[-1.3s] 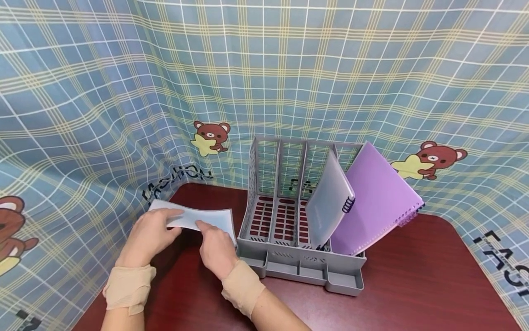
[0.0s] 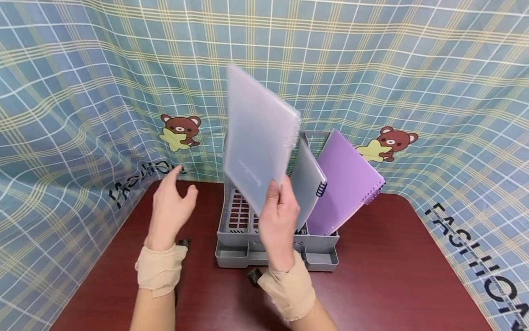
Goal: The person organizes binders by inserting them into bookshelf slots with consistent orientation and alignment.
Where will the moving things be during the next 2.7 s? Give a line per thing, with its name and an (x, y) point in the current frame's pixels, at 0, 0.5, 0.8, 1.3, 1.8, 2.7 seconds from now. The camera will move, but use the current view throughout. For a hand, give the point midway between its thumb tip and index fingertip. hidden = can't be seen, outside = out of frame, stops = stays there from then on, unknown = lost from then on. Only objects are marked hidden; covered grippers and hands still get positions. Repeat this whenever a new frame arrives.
translucent light blue binder: (260, 138) (325, 139) (310, 147) (296, 161) (290, 167) (286, 173)
left hand: (185, 174) (224, 185) (223, 193) (227, 203) stops
right hand: (270, 178) (325, 177) (314, 179) (301, 183) (292, 190) (285, 208)

